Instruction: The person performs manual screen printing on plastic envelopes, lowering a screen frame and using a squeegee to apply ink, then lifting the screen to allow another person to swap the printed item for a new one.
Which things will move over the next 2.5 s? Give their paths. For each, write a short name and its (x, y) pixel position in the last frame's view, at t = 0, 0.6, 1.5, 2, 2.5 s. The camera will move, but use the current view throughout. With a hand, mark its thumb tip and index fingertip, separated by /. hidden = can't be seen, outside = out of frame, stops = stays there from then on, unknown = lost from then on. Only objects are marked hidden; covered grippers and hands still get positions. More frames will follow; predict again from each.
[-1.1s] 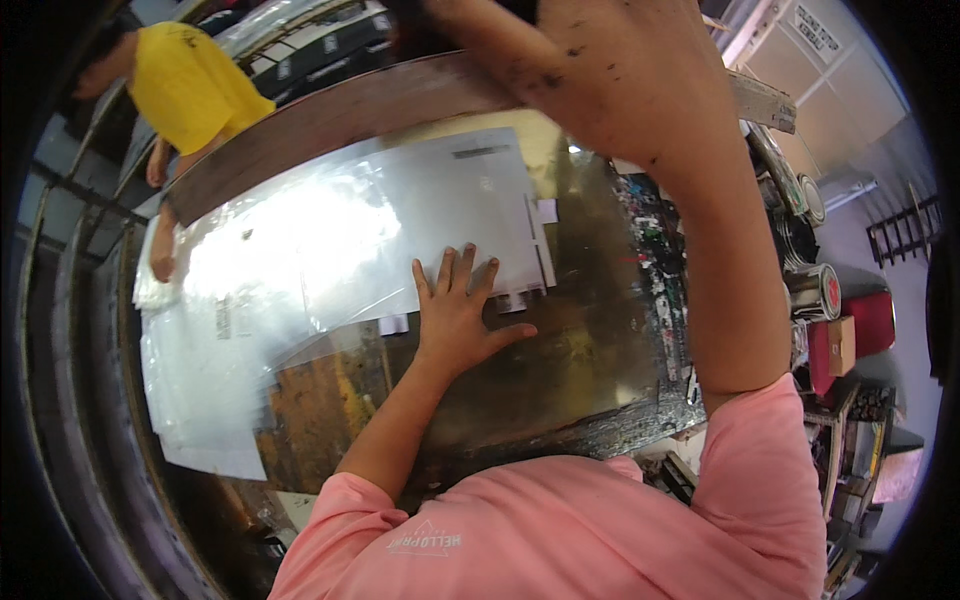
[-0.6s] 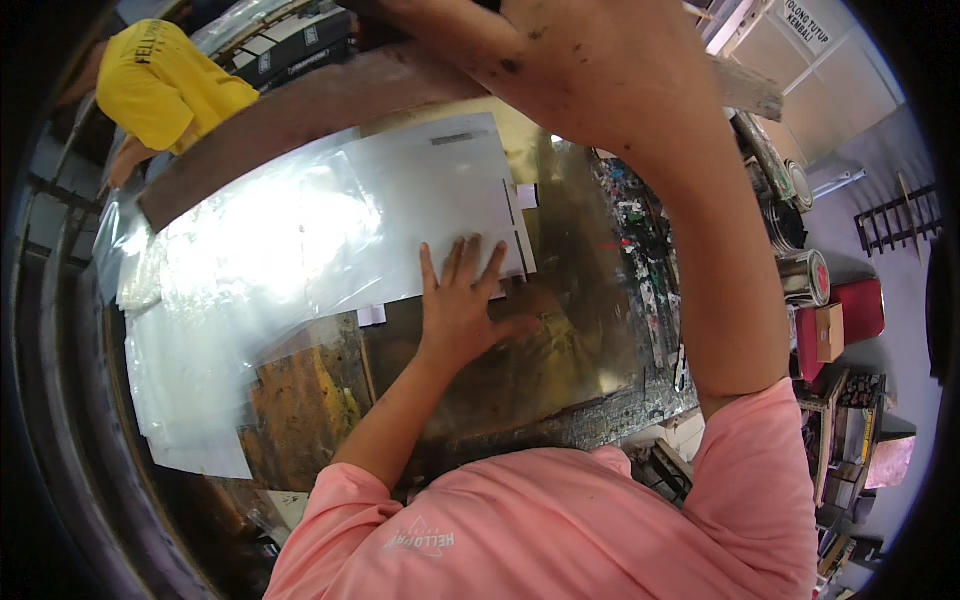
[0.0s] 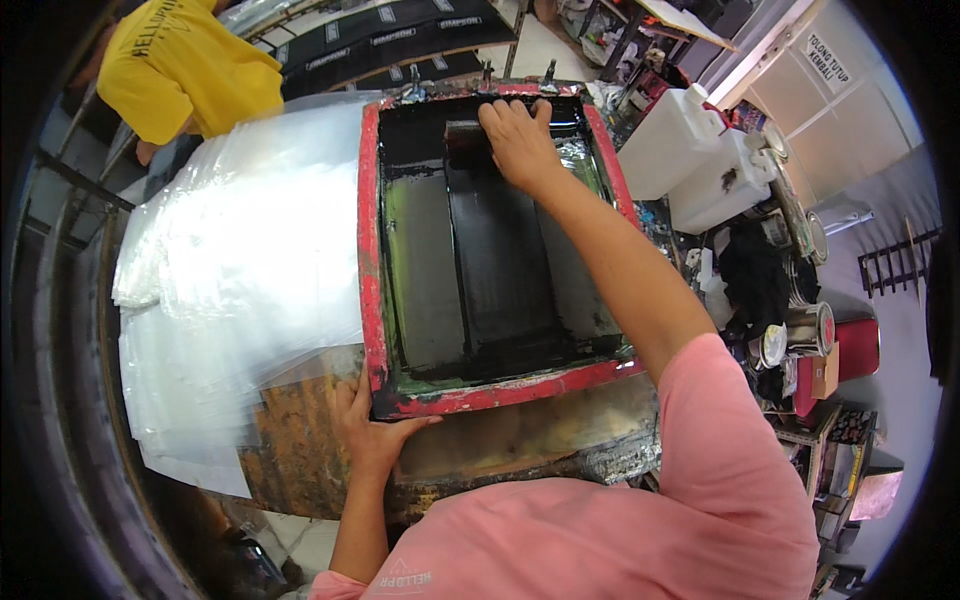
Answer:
red-edged screen printing frame: (495, 250) (507, 255) (420, 149) (438, 153) (480, 187)
ink-stained squeegee: (487, 138) (507, 324) (493, 51) (543, 57) (538, 66)
translucent plastic envelope: hidden hidden (344, 275) (195, 357) (195, 357)
translucent plastic envelope: hidden hidden hidden (300, 253) (358, 267)
left hand: (437, 418)/(375, 364) (426, 405)/(374, 363) (280, 305)/(250, 290) (378, 285)/(364, 284) (496, 361)/(452, 289)
right hand: (500, 138)/(490, 122) (528, 324)/(522, 308) (551, 41)/(648, 75) (542, 76)/(585, 20) (499, 61)/(596, 67)

